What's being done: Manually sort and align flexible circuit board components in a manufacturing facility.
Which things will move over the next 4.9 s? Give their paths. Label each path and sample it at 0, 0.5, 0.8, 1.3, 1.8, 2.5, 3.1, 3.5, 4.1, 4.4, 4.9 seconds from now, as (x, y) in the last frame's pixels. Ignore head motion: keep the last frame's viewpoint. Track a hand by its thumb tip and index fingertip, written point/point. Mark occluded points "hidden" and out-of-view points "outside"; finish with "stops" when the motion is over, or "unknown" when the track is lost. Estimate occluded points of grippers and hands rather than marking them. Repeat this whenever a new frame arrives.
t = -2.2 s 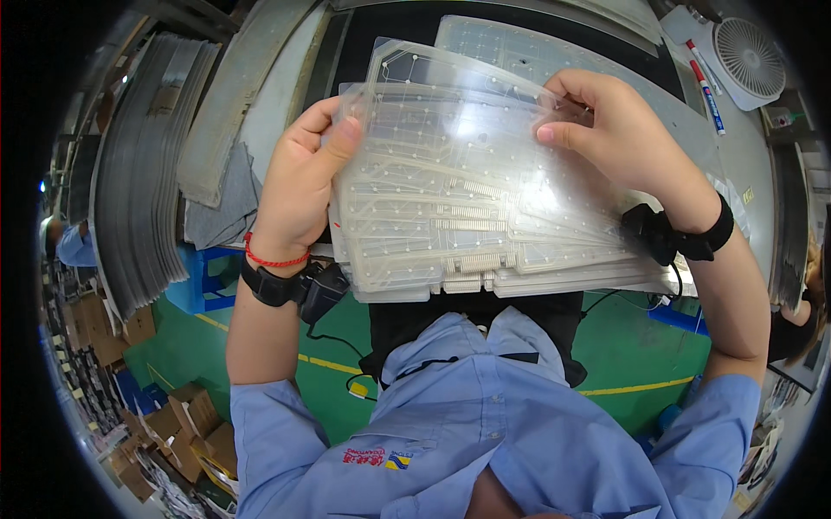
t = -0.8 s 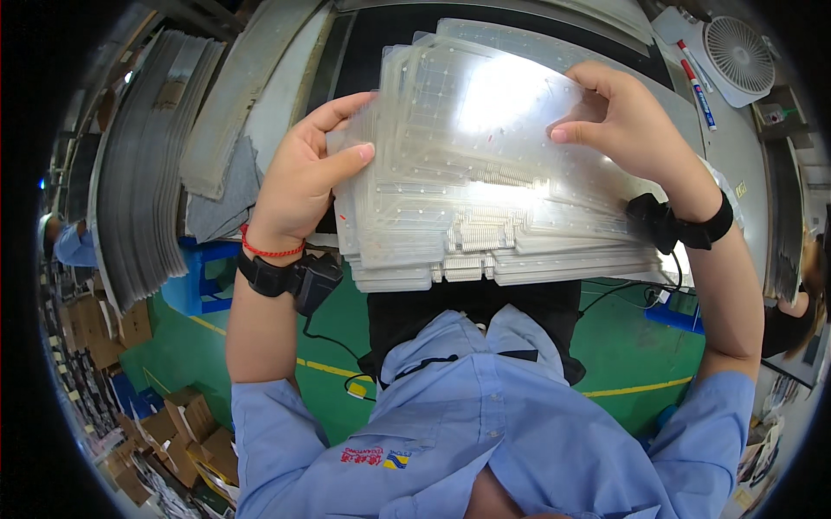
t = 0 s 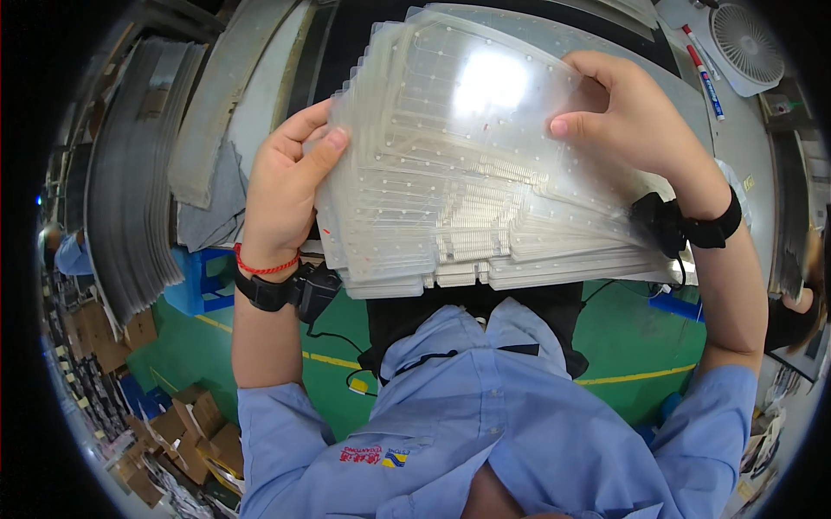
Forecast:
thin bundle of translucent circuit sheets: (513, 117) (509, 125) (511, 120) (509, 117) (501, 107) (495, 107) (427, 144) (178, 99) (112, 170) hidden hidden
thick stack of translucent circuit sheets: (513, 234) (513, 237) (514, 234) (510, 235) (501, 231) (498, 241) (498, 241) (498, 241) (503, 198) (490, 194) (500, 189)
left hand: (342, 138)/(350, 103) (335, 145)/(346, 103) (335, 142)/(343, 106) (332, 154)/(335, 114) (324, 131)/(334, 132) (301, 124)/(309, 93) (275, 166)/(285, 124) (176, 268)/(180, 253) (144, 219)/(134, 218) (300, 138)/(322, 79) (346, 133)/(362, 64)
right hand: (556, 131)/(560, 97) (551, 142)/(560, 106) (556, 131)/(562, 93) (558, 135)/(555, 96) (567, 129)/(564, 86) (574, 127)/(586, 88) (577, 127)/(554, 11) (629, 109)/(636, 40) (567, 173)/(573, 125) (573, 173)/(593, 123) (566, 154)/(567, 103)

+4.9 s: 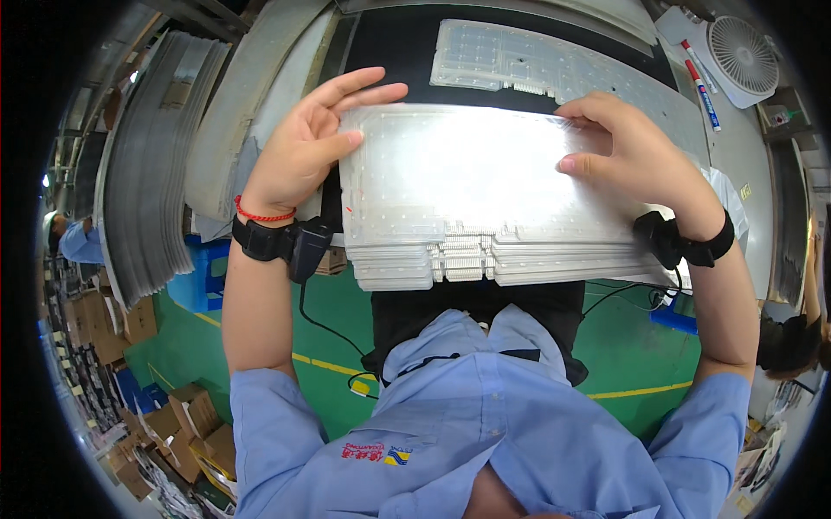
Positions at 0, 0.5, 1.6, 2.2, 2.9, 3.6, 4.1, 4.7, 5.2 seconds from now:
thick stack of translucent circuit sheets: (506, 192) (501, 182) (503, 173) (506, 173) (503, 169) (495, 164) (485, 166) (487, 166) (492, 169)
left hand: (369, 133)/(384, 73) (358, 112)/(352, 58) (382, 118)/(383, 93) (372, 118)/(386, 90) (352, 107)/(375, 100) (347, 112)/(373, 89) (339, 104)/(368, 83) (342, 103)/(378, 83) (333, 117)/(365, 95)
right hand: (568, 161)/(570, 115) (570, 148)/(575, 118) (589, 141)/(596, 115) (573, 155)/(581, 120) (556, 138)/(555, 94) (556, 132)/(559, 97) (543, 130)/(551, 101) (545, 132)/(556, 99) (546, 144)/(554, 109)

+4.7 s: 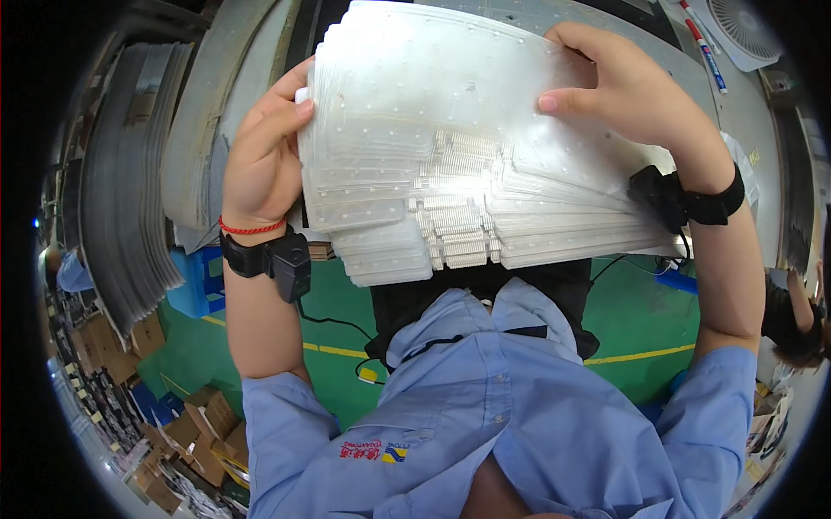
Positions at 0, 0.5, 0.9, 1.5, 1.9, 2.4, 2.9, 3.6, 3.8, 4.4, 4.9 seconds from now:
thick stack of translucent circuit sheets: (480, 136) (485, 135) (485, 139) (498, 150) (488, 151) (487, 150) (490, 141) (493, 136) (497, 133) stops
left hand: (305, 85)/(346, 57) (297, 102)/(333, 72) (288, 176)/(307, 137) (283, 198)/(314, 158) (302, 191)/(360, 149) (311, 146)/(345, 109) (316, 123)/(352, 100) (331, 134)/(366, 108) (336, 136)/(364, 108) (341, 151)/(353, 116) (367, 253)/(391, 262)
right hand: (543, 94)/(552, 57) (545, 108)/(551, 68) (552, 111)/(556, 56) (562, 131)/(557, 77) (551, 155)/(540, 70) (558, 189)/(558, 68) (565, 127)/(588, 99) (583, 105)/(600, 82) (591, 100)/(604, 75) (599, 90)/(612, 74) (590, 106)/(604, 79)

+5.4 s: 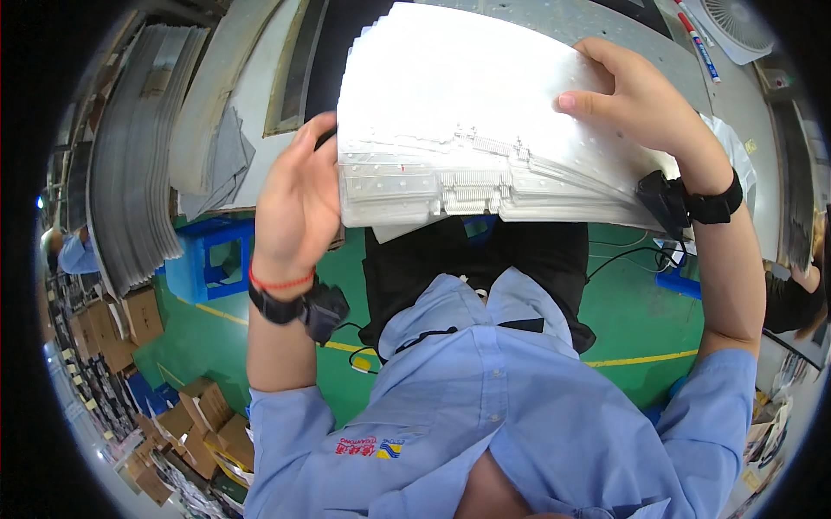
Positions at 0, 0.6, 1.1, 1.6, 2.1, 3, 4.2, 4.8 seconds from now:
thick stack of translucent circuit sheets: (493, 119) (497, 116) (489, 127) (534, 146) stops
thin stack of clear circuit sheets with holes: (565, 19) (565, 19) (565, 19) (565, 19) (570, 24) (590, 23) (584, 42) (594, 45)
left hand: (307, 138)/(353, 120) (344, 85)/(371, 66) (337, 80)/(367, 66) (315, 72)/(306, 43) (429, 44)/outside (433, 3)/outside (434, 16)/outside (447, 19)/outside
right hand: (563, 103)/(574, 67) (571, 91)/(586, 63) (555, 101)/(550, 51) (663, 72)/(664, 20) (687, 122)/(681, 41) (702, 94)/(723, 70) (702, 78)/(699, 67) (708, 85)/(703, 75)

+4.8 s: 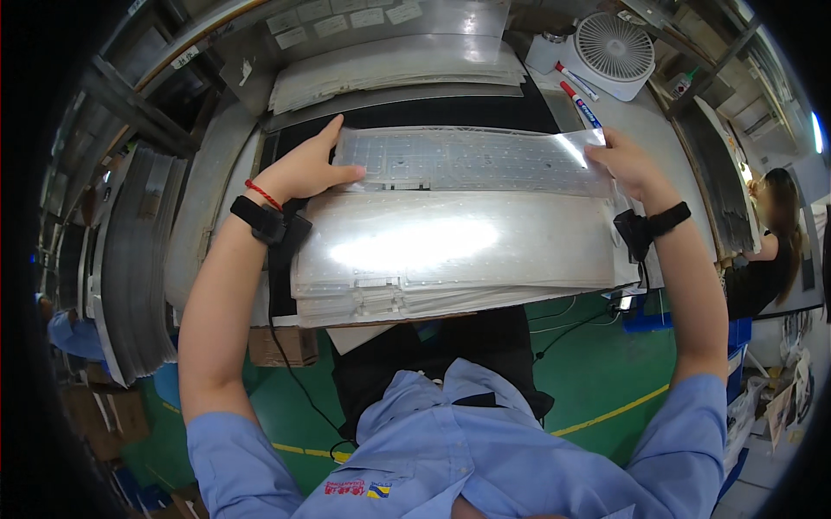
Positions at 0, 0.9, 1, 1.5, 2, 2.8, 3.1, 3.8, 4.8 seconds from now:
thick stack of translucent circuit sheets: (452, 253) (452, 253) (452, 253) (441, 256) (411, 210) (402, 210) (392, 208) stops
thin stack of clear circuit sheets with holes: (470, 161) (455, 206) (455, 220) (434, 237) hidden hidden hidden hidden hidden
left hand: (359, 168)/(333, 116) (305, 168)/(304, 137) (306, 186)/(303, 151) (351, 304)/(288, 242) (321, 279)/(274, 207) (286, 250)/(276, 200) (282, 142)/(293, 129) (314, 199)/(323, 157) (320, 198)/(326, 158)
right hand: (587, 144)/(585, 135) (629, 192)/(637, 147) (622, 208)/(631, 161) (581, 245)/(600, 203) (545, 222)/(564, 160) (478, 243)/(441, 148) (456, 239)/(430, 186) (436, 289)/(425, 272) (404, 248)/(383, 226)

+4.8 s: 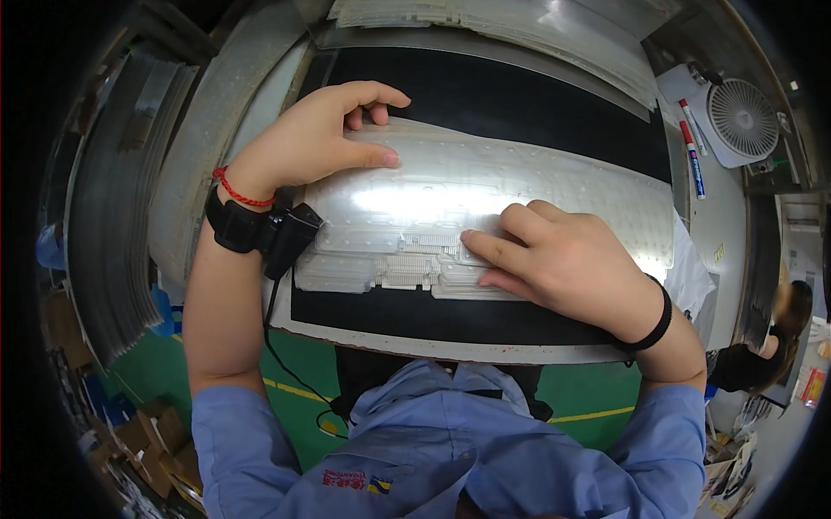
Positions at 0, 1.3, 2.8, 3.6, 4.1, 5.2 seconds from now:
single clear circuit sheet: (491, 195) (489, 193) (497, 175) (515, 159) (507, 207) (506, 203)
right hand: (495, 280)/(478, 245) (498, 286)/(486, 240) (585, 170)/(583, 126) (633, 225)/(647, 198) (554, 230)/(565, 176) (543, 385)/(538, 371)

